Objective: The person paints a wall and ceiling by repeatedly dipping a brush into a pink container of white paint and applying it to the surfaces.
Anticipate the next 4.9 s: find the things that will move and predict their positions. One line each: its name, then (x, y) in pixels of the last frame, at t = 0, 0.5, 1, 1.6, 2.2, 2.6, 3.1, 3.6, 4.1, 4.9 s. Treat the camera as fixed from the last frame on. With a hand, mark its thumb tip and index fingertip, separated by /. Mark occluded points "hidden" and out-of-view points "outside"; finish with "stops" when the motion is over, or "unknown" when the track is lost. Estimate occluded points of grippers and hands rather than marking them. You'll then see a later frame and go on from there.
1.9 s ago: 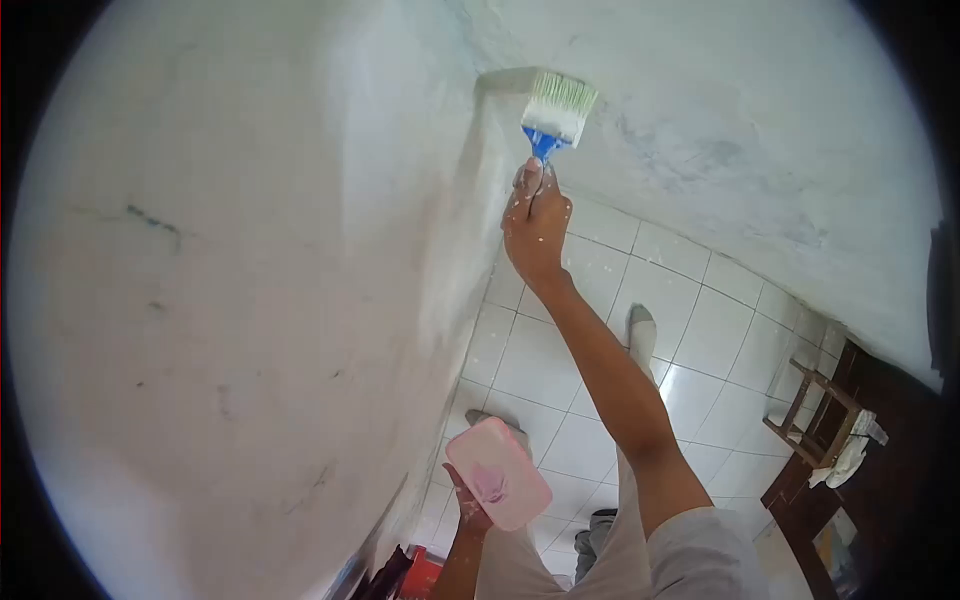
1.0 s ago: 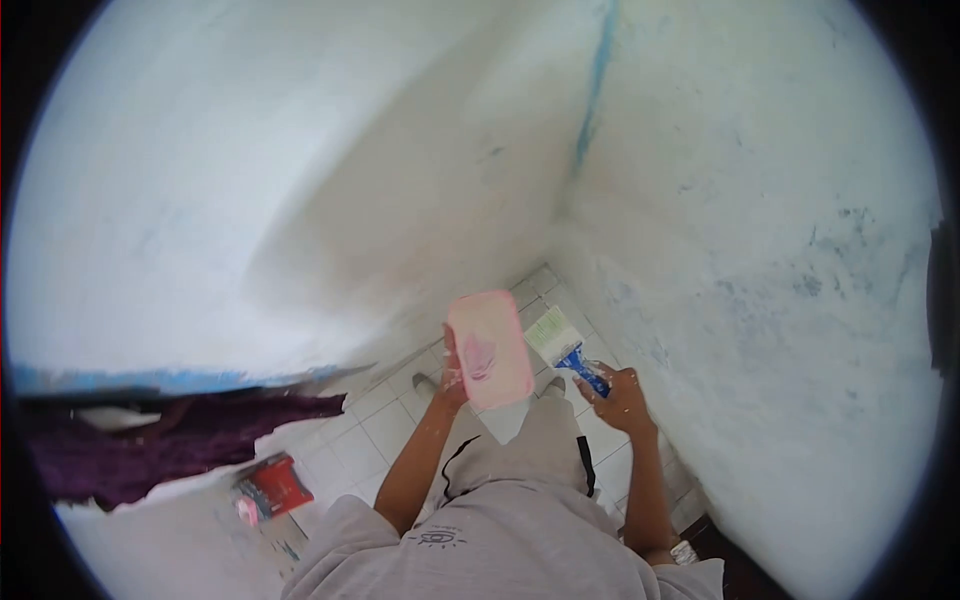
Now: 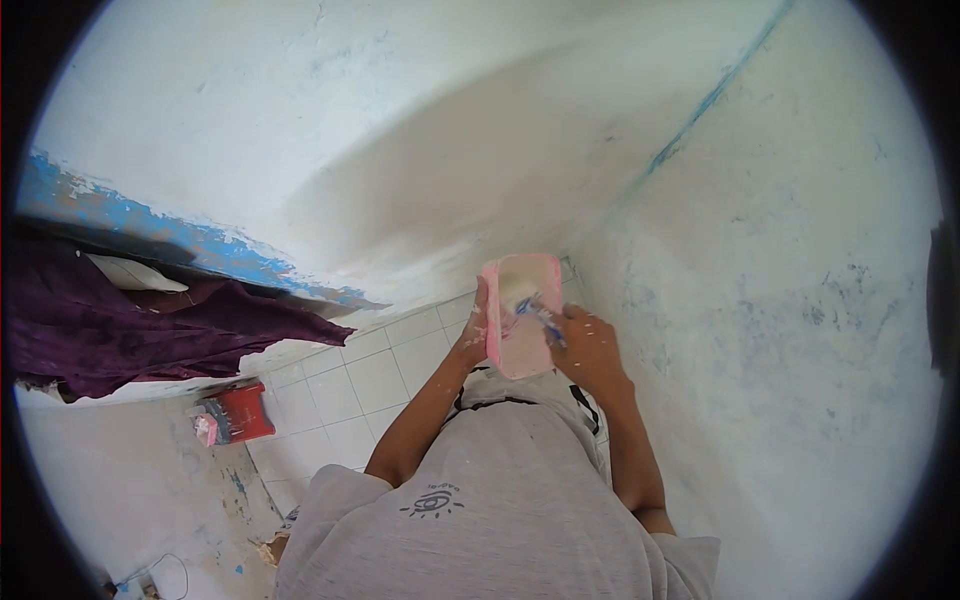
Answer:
blue-handled paintbrush: (531, 307) (510, 348) (522, 350) (538, 350) (541, 361) (558, 354) (611, 324) (618, 239) (655, 176) (640, 184)
pink plastic paint container: (522, 313) (506, 317) (509, 312) (526, 319) (531, 321) (524, 320) (498, 317) (516, 342) (513, 345) (509, 350)
left hand: (474, 273)/(527, 274) (462, 280)/(515, 282) (464, 275)/(517, 279) (487, 276)/(536, 279) (495, 284)/(541, 285) (483, 281)/(533, 285) (460, 285)/(500, 290) (477, 328)/(503, 320) unknown
right hand: (549, 336)/(548, 323) (529, 364)/(531, 349) (547, 367)/(543, 346) (557, 374)/(561, 363) (557, 373)/(562, 362) (570, 372)/(567, 379) (613, 342)/(605, 344) (623, 243)/(621, 252) (659, 190)/(653, 194) (643, 195)/(637, 199)

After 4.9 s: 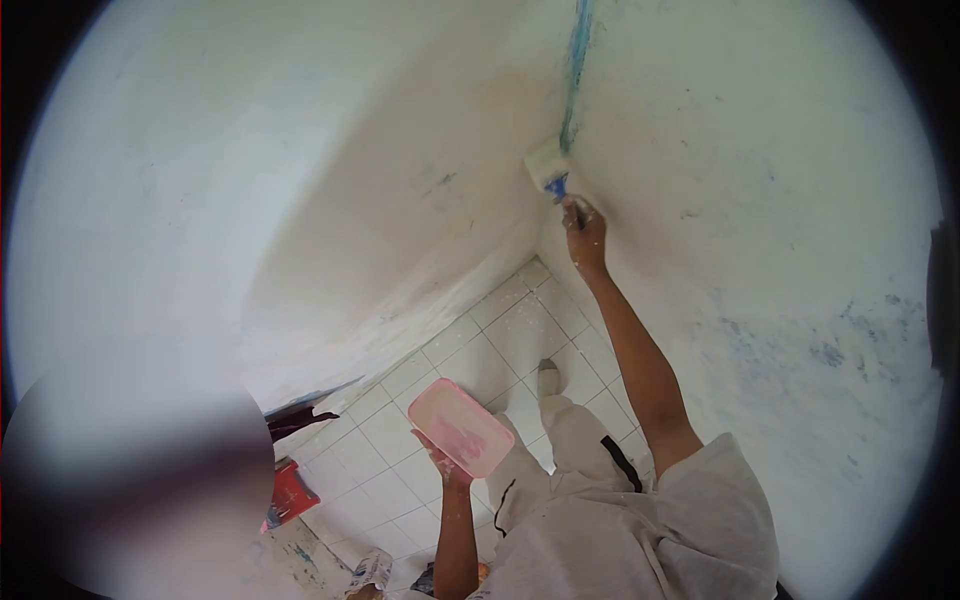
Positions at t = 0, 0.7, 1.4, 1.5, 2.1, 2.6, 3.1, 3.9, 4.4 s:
blue-handled paintbrush: (557, 186) (571, 178) (543, 219) (557, 215) (535, 241) (536, 242) (550, 230) (553, 236) (538, 265)
pink plastic paint container: (461, 427) (465, 433) (468, 446) (471, 446) (481, 456) (460, 454) (453, 455) (458, 428) (456, 433)
left hand: (414, 433)/(438, 408) (417, 439)/(446, 412) (428, 450)/(452, 429) (431, 446)/(454, 426) (443, 450)/(470, 437) (428, 443)/(452, 433) (422, 440)/(444, 433) (438, 414)/(460, 405) (436, 423)/(455, 414)
right hand: (565, 201)/(559, 206) (578, 199)/(572, 200) (553, 230)/(557, 235) (562, 231)/(561, 236) (544, 249)/(547, 253) (538, 250)/(538, 257) (555, 240)/(556, 250) (554, 245)/(553, 252) (540, 266)/(546, 266)

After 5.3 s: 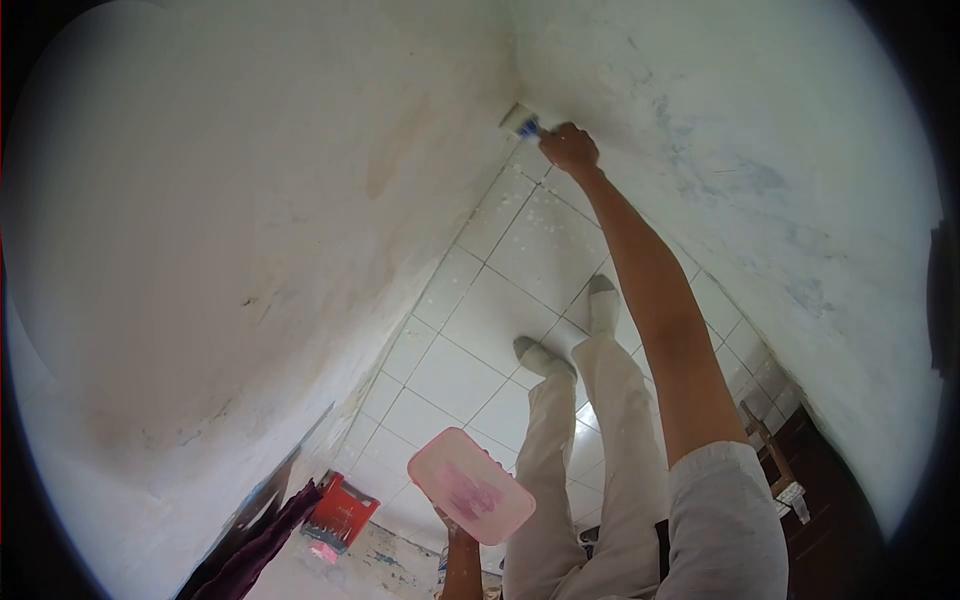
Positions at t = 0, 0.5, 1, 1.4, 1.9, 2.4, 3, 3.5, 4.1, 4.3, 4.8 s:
blue-handled paintbrush: (530, 127) (515, 63) (529, 89) (524, 78) (525, 68) (535, 159) (521, 115) (524, 116) (534, 141) (530, 111) (532, 167)
pink plastic paint container: (471, 484) (478, 488) (471, 497) (474, 496) (463, 505) (462, 488) (471, 473) (478, 467) (470, 467) stops
left hand: (431, 480)/(464, 451) (428, 485)/(467, 451) (429, 492)/(466, 460) (430, 491)/(468, 461) (419, 499)/(459, 467) (421, 484)/(454, 454) (437, 467)/(464, 439) (446, 459)/(473, 433) stops
right hand: (539, 134)/(559, 138) (531, 82)/(530, 100) (543, 107)/(554, 115) (542, 112)/(543, 93) (553, 97)/(558, 106) (537, 154)/(543, 157) (525, 126)/(525, 137) (534, 131)/(547, 136) (541, 148)/(552, 142) (540, 123)/(552, 130) (539, 163)/(552, 166)

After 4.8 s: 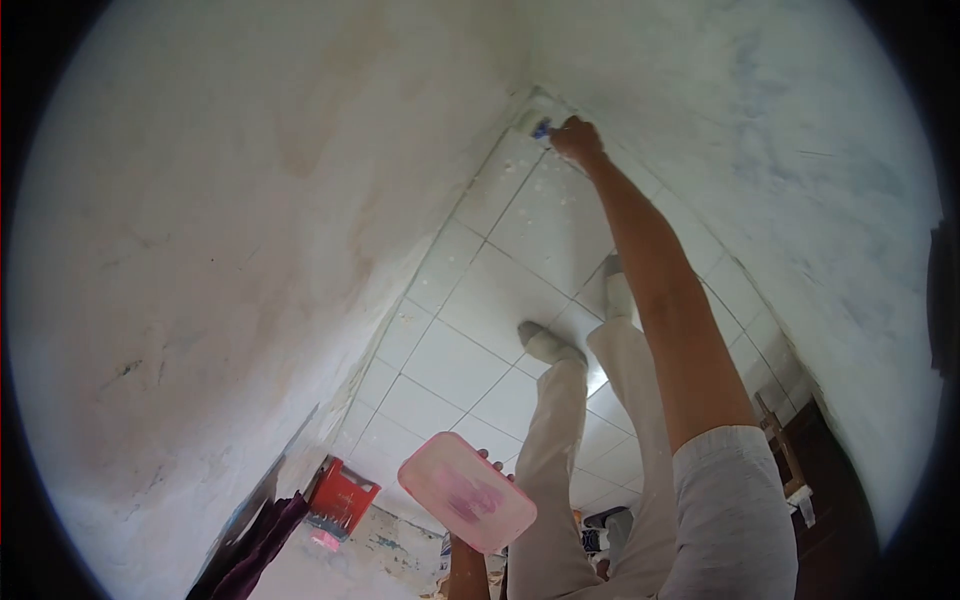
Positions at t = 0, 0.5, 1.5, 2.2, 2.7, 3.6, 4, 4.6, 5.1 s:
blue-handled paintbrush: (542, 129) hidden (472, 18) outside (519, 470) hidden hidden hidden hidden
pink plastic paint container: (466, 492) (453, 580) (439, 593) (436, 586) outside hidden hidden hidden hidden
left hand: (440, 480)/(469, 456) (402, 576)/(446, 535) (396, 586)/(434, 555) (396, 577)/(438, 547) (357, 589)/(413, 566) unknown

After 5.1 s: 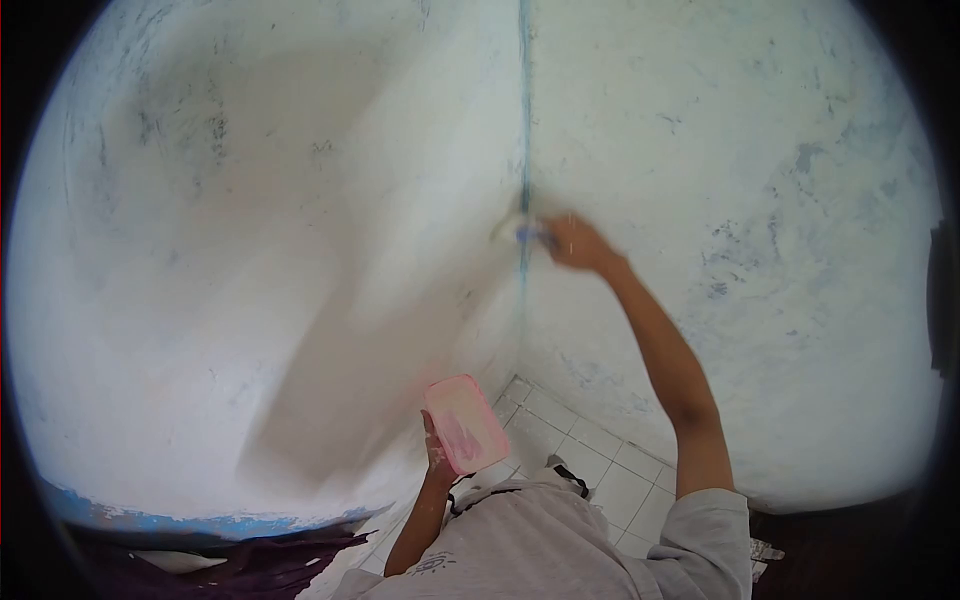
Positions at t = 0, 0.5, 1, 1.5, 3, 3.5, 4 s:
blue-handled paintbrush: (525, 231) (519, 220) (584, 386) (531, 439) (542, 443) (527, 438) (526, 440)
pink plastic paint container: (483, 417) (482, 415) (494, 417) (520, 425) (521, 439) (519, 439) (512, 427)
right hand: (544, 242)/(540, 227) (527, 239)/(533, 219) (587, 393)/(583, 390) (545, 456)/(545, 447) (560, 446)/(560, 442) (542, 441)/(545, 434) (543, 446)/(542, 439)

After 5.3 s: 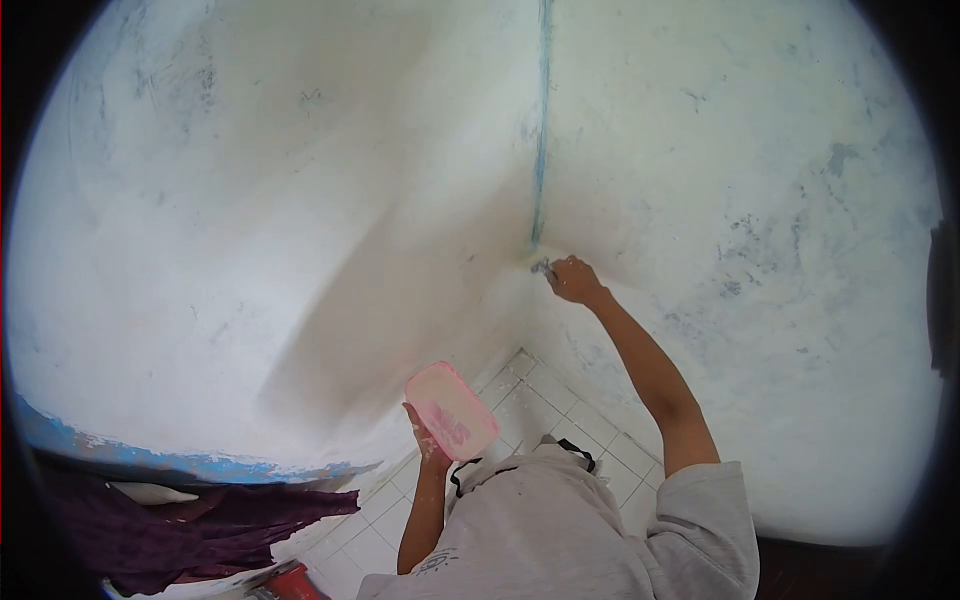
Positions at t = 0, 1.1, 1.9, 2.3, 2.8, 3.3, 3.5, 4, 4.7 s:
blue-handled paintbrush: (543, 267) (565, 29) outside (537, 221) (588, 12) (522, 280) (553, 149) (532, 276) (534, 300)
pink plastic paint container: (451, 411) (456, 403) (464, 405) (460, 409) (463, 412) (464, 423) (473, 422) (490, 430) (495, 404)
left hand: (403, 404)/(439, 388) (409, 388)/(449, 377) (418, 386)/(457, 377) (412, 393)/(452, 381) (419, 400)/(455, 387) (418, 418)/(448, 398) (428, 415)/(462, 400) (446, 432)/(475, 412) (453, 407)/(480, 387)
right hand: (548, 275)/(557, 272) (585, 47)/(606, 44) (593, 6)/(610, 10) (550, 225)/(561, 217) (600, 39)/(613, 37) (535, 296)/(536, 297) (560, 184)/(558, 204) (541, 278)/(550, 287) (538, 296)/(545, 305)

